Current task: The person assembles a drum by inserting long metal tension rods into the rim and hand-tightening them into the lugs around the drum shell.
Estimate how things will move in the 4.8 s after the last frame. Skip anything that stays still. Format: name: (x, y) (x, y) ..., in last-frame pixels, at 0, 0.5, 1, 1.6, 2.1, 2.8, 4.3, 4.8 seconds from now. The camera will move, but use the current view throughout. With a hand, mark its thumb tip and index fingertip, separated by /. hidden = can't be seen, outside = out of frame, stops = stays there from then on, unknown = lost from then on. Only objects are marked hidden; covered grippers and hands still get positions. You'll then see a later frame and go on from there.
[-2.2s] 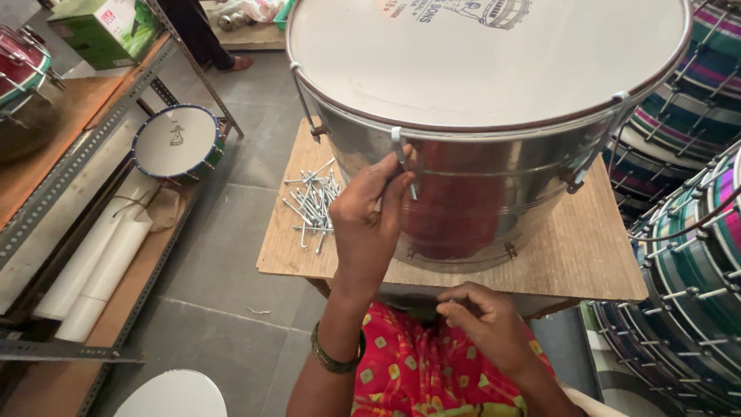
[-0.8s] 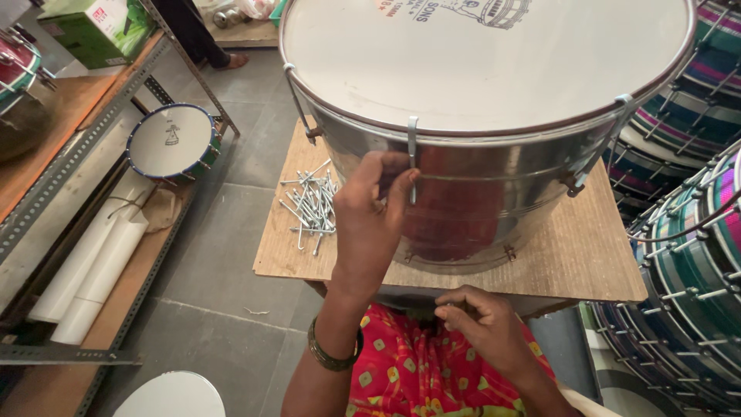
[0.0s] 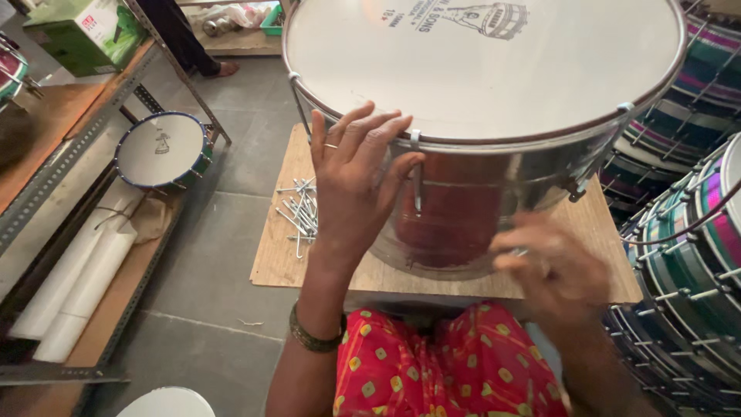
hooked metal tension rod: (417, 174) (409, 163) (413, 132) (410, 152) (408, 169) (416, 181) hidden hidden
left hand: (422, 157)/(406, 117) (430, 134)/(417, 112) (431, 144)/(412, 114) (428, 159)/(414, 140) (422, 134)/(420, 115) (424, 141)/(422, 124) (439, 143)/(427, 129) (438, 143)/(426, 128)
right hand: (500, 250)/(505, 239) (477, 129)/(489, 131) (487, 169)/(505, 163) (495, 192)/(507, 183) (505, 185)/(510, 178) (424, 258)/(412, 255) (427, 227)/(413, 221) (432, 220)/(415, 216)

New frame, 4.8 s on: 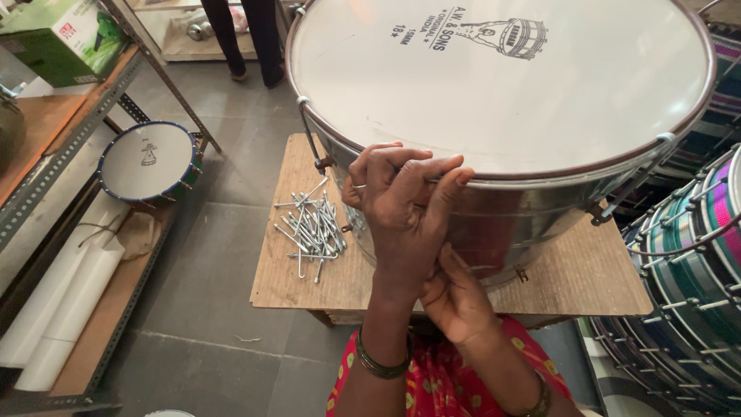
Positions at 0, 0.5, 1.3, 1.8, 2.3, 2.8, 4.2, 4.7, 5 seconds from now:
right hand: (448, 245)/(430, 240) (439, 242)/(407, 236) (446, 242)/(426, 243) (448, 241)/(438, 261) (451, 248)/(450, 276) (445, 242)/(443, 266) (459, 251)/(439, 267) (441, 280)/(420, 279) (442, 279)/(451, 287)

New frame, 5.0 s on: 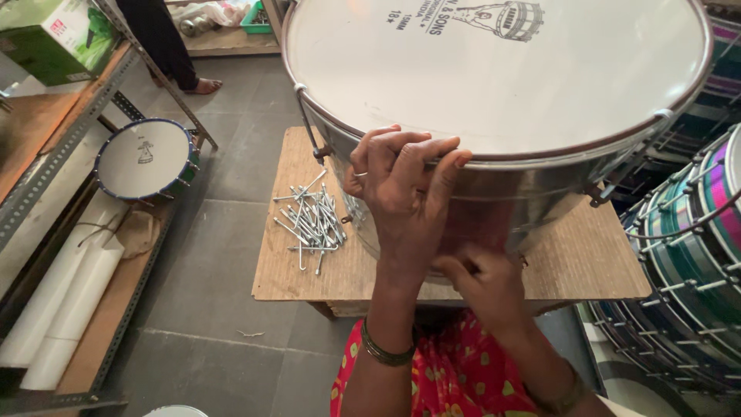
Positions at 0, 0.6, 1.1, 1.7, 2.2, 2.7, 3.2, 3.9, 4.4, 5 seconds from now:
right hand: (442, 263)/(451, 271) (441, 245)/(454, 245) (428, 249)/(441, 249) (449, 236)/(462, 242) (464, 225)/(489, 248) (452, 230)/(435, 230) (452, 225)/(444, 242) (453, 231)/(451, 246) (449, 224)/(441, 243) (446, 220)/(449, 245)

